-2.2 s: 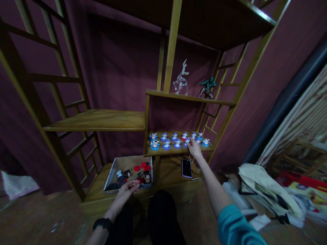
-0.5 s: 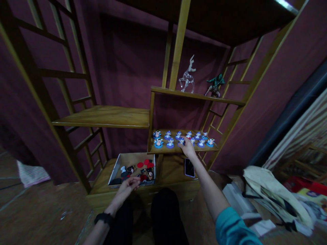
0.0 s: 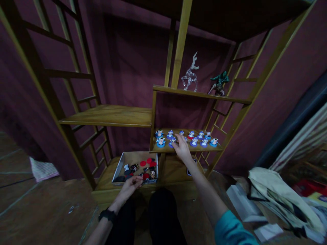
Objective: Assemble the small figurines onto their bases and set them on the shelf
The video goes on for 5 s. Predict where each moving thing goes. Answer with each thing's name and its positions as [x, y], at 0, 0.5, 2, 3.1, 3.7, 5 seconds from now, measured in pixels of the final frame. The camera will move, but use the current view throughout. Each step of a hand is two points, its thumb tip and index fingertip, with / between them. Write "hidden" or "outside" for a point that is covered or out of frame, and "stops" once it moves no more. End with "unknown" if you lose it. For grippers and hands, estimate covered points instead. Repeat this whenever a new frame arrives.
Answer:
left hand: [144, 181]/[143, 180] [140, 186]/[139, 184] [118, 159]/[119, 157] [133, 168]/[136, 164] [126, 168]/[128, 166] [127, 178]/[131, 175]
right hand: [174, 143]/[175, 134] [171, 143]/[172, 135] [126, 169]/[125, 166] [132, 163]/[134, 163] [146, 167]/[143, 168] [137, 166]/[137, 163]

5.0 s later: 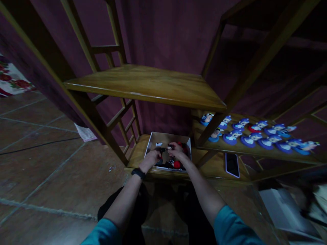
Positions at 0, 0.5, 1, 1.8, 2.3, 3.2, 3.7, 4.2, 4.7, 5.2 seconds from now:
small black-haired doll figurine: [172, 148] [178, 149] [174, 146] [175, 143] [174, 145] [173, 145] [171, 146] [169, 148] [170, 158] [172, 168]
round black figurine base: hidden hidden [167, 147] [167, 145] [167, 145] [166, 147] [166, 148] [164, 150] [168, 163] [172, 174]
left hand: [157, 160]/[161, 157] [159, 163]/[164, 158] [165, 149]/[167, 144] [165, 147]/[166, 144] [166, 145]/[166, 145] [167, 145]/[167, 147] [166, 147]/[166, 148] [166, 148]/[164, 150] [167, 160]/[166, 162] [171, 171]/[170, 169]
right hand: [168, 151]/[168, 146] [177, 146]/[179, 144] [176, 146]/[178, 143] [174, 144]/[175, 141] [172, 146]/[172, 142] [172, 147]/[171, 143] [171, 148]/[170, 144] [169, 153]/[169, 143] [172, 163]/[170, 159] [175, 178]/[173, 167]

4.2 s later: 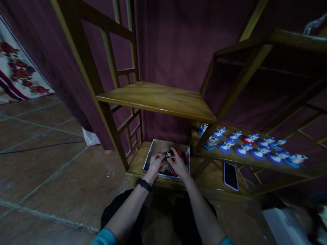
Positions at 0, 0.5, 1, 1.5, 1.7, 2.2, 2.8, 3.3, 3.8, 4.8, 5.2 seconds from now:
small black-haired doll figurine: [170, 154] [170, 164] [172, 174] [173, 175] [173, 177] [173, 178] [173, 176] [174, 177] stops
round black figurine base: [165, 157] [168, 169] [171, 180] [172, 181] [173, 183] [173, 184] [173, 181] [173, 183] stops
left hand: [166, 155]/[164, 156] [167, 166]/[166, 168] [170, 177]/[169, 174] [173, 184]/[168, 177] [175, 188]/[171, 178] [178, 188]/[174, 178] [178, 187]/[174, 177] [177, 187]/[175, 177] [178, 184]/[175, 176] [175, 182]/[173, 174] [175, 182]/[174, 174]
right hand: [170, 160]/[170, 150] [171, 169]/[170, 165] [174, 183]/[173, 173] [174, 186]/[173, 174] [175, 186]/[175, 173] [177, 185]/[176, 175] [179, 183]/[177, 175] [178, 183]/[179, 175] [179, 183]/[179, 175] [179, 181]/[176, 175] [179, 181]/[175, 175]

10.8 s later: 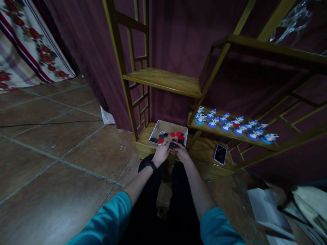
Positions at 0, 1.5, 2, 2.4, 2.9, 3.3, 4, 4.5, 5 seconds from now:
left hand: [169, 150]/[172, 141] [171, 146]/[169, 146] stops

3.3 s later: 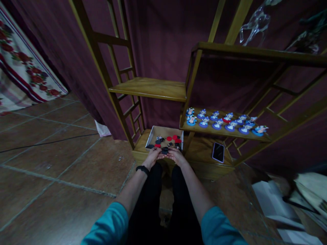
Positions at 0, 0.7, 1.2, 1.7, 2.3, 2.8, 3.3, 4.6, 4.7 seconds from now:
small black-haired doll figurine: [165, 150] [167, 150] [165, 149] [167, 149] [166, 147] [168, 148] [165, 149] [176, 80] [176, 80]
round black figurine base: [165, 152] [166, 154] [165, 152] [166, 153] [165, 152] [166, 151] [162, 153] [176, 88] [176, 88]
left hand: [163, 150]/[162, 150] [164, 150]/[165, 152] [163, 150]/[162, 150] [164, 150]/[164, 151] [164, 151]/[162, 150] [168, 155]/[166, 147] [167, 157]/[165, 150] [182, 88]/[177, 83] unknown

